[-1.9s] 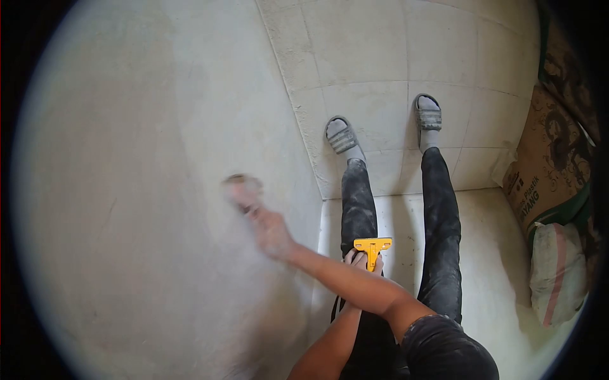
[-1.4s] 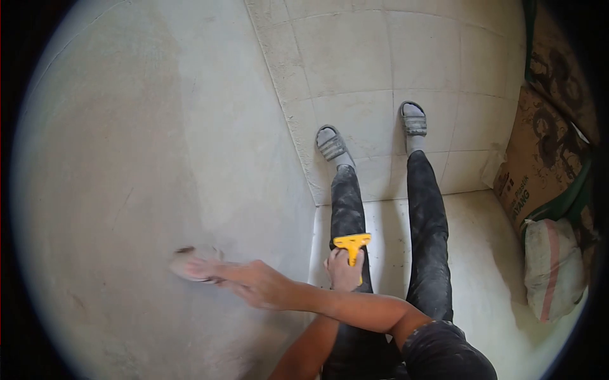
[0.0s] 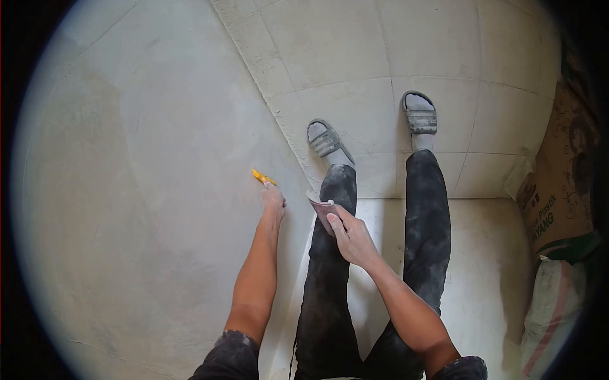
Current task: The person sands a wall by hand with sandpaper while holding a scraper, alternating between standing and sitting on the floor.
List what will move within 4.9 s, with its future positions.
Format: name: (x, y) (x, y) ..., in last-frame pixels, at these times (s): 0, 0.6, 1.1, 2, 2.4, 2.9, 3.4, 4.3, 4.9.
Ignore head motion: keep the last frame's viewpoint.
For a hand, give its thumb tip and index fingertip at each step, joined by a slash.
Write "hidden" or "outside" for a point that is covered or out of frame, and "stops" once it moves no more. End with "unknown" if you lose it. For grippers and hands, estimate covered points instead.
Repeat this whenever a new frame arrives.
yellow scraper: (265, 179) (263, 163) (258, 152) (266, 127) (267, 139) (230, 152) (218, 128) (322, 252) (314, 248)
folded brown sandpaper: (324, 213) (324, 213) (320, 209) (321, 203) (321, 200) (309, 200) (305, 192) (186, 236) (181, 225)
left hand: (266, 177)/(280, 187) (267, 170)/(280, 183) (259, 152)/(272, 161) (269, 130)/(282, 139) (268, 138)/(280, 149) (232, 149)/(249, 156) (222, 135)/(235, 145) (321, 266)/(318, 264) (312, 259)/(308, 264)
right hand: (332, 216)/(328, 207) (332, 218)/(327, 210) (330, 211)/(325, 203) (328, 207)/(322, 200) (328, 203)/(324, 197) (316, 200)/(313, 193) (315, 191)/(311, 185) (199, 257)/(189, 233) (188, 246)/(177, 221)

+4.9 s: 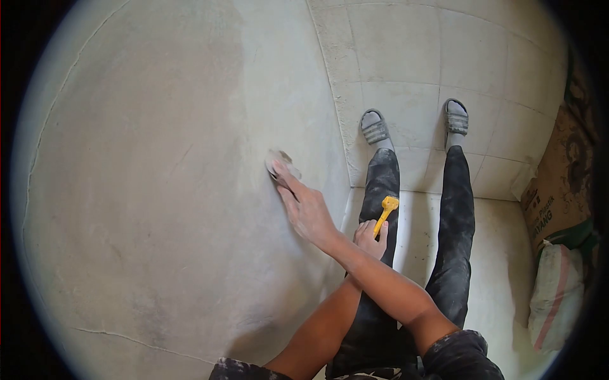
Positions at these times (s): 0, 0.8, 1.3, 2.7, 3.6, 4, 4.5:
folded brown sandpaper: (282, 168) (266, 211) (272, 225) (277, 205) (306, 149) (276, 231) (291, 216)
right hand: (283, 193)/(279, 163) (260, 220)/(263, 193) (267, 228)/(268, 200) (268, 212)/(269, 187) (282, 156)/(295, 135) (288, 246)/(274, 219) (296, 217)/(286, 197)

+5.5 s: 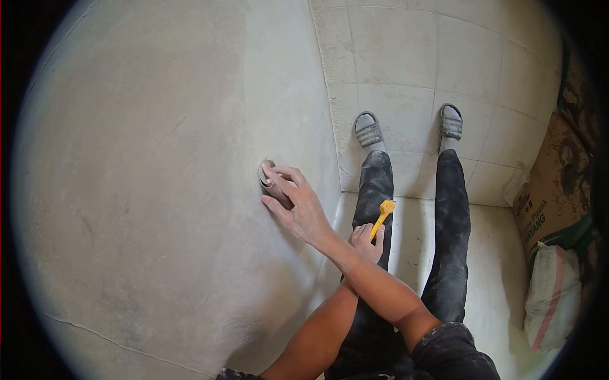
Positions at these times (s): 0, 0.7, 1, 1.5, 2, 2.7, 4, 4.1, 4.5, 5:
folded brown sandpaper: (276, 184) (262, 214) (265, 181) (261, 184) (255, 215) (260, 177) (268, 154) (265, 178) (259, 200) (260, 204)
right hand: (271, 198)/(265, 169) (273, 216)/(259, 176) (271, 213)/(255, 174) (262, 210)/(252, 173) (250, 194)/(256, 164) (248, 208)/(245, 174) (257, 179)/(262, 150) (255, 192)/(254, 162) (255, 213)/(245, 175) (252, 208)/(245, 172)

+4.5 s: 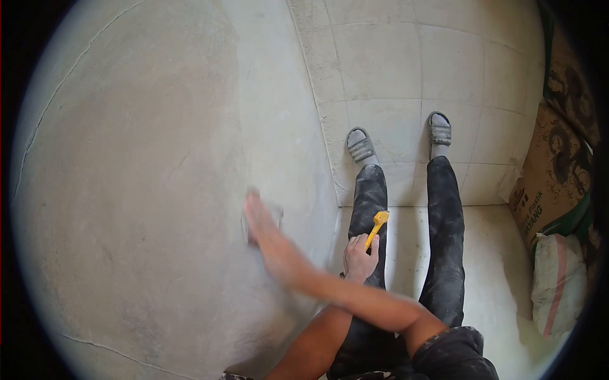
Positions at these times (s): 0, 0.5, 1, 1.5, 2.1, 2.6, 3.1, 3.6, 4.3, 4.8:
folded brown sandpaper: (261, 220) (262, 224) (262, 157) (272, 236) (255, 139) (265, 188) (260, 148) (261, 211) (258, 163) (262, 214)
right hand: (258, 233)/(247, 198) (255, 228)/(247, 195) (255, 186)/(250, 151) (266, 239)/(252, 213) (254, 172)/(246, 130) (262, 201)/(253, 166) (258, 197)/(246, 164) (260, 219)/(247, 185) (254, 191)/(244, 154) (256, 219)/(243, 189)

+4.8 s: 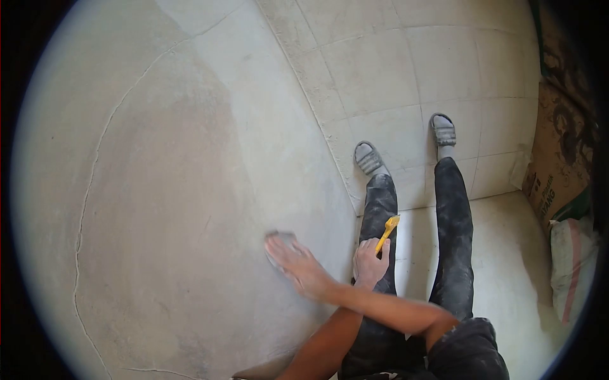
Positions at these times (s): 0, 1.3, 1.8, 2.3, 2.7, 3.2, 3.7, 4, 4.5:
yellow scraper: (388, 231) (385, 228) (383, 228) (384, 224) (393, 239) (406, 260) (410, 231) (450, 230) (470, 232)
folded brown sandpaper: (281, 248) (262, 153) (266, 168) (257, 141) (254, 122) (379, 201) (458, 179) (480, 210) (501, 205)
left hand: (387, 240)/(379, 247) (384, 241)/(377, 249) (378, 240)/(373, 247) (379, 241)/(373, 242) (380, 248)/(372, 242) (414, 260)/(404, 261) (419, 250)/(415, 249) (461, 246)/(451, 238) (476, 249)/(468, 241)
right hand: (276, 252)/(261, 229) (265, 178)/(250, 151) (271, 186)/(255, 159) (262, 170)/(245, 143) (259, 131)/(254, 122) (402, 165)/(358, 149) (461, 196)/(451, 169) (480, 229)/(468, 198) (500, 213)/(476, 221)

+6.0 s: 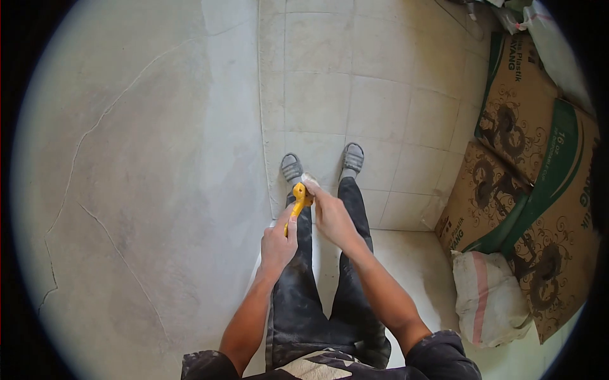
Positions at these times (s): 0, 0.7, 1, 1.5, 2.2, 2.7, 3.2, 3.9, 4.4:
yellow scraper: (298, 203) (283, 203) (285, 195) (269, 211) (282, 202) (280, 199) stops
folded brown sandpaper: (310, 185) (297, 216) (279, 227) (232, 150) (211, 142) (211, 150) (194, 171) (200, 135) (188, 134)
left hand: (291, 217)/(291, 204) (282, 216)/(279, 210) (287, 224)/(285, 217) (273, 210)/(267, 210) (276, 214)/(274, 217) (276, 211)/(272, 209) (276, 210)/(271, 209) (280, 219)/(273, 208) (278, 212)/(274, 207)
right hand: (315, 203)/(304, 183) (302, 217)/(294, 205) (277, 221)/(270, 207) (227, 155)/(228, 147) (207, 161)/(208, 134) (206, 158)/(207, 138) (192, 153)/(200, 145) (198, 122)/(206, 121) (187, 121)/(195, 112)

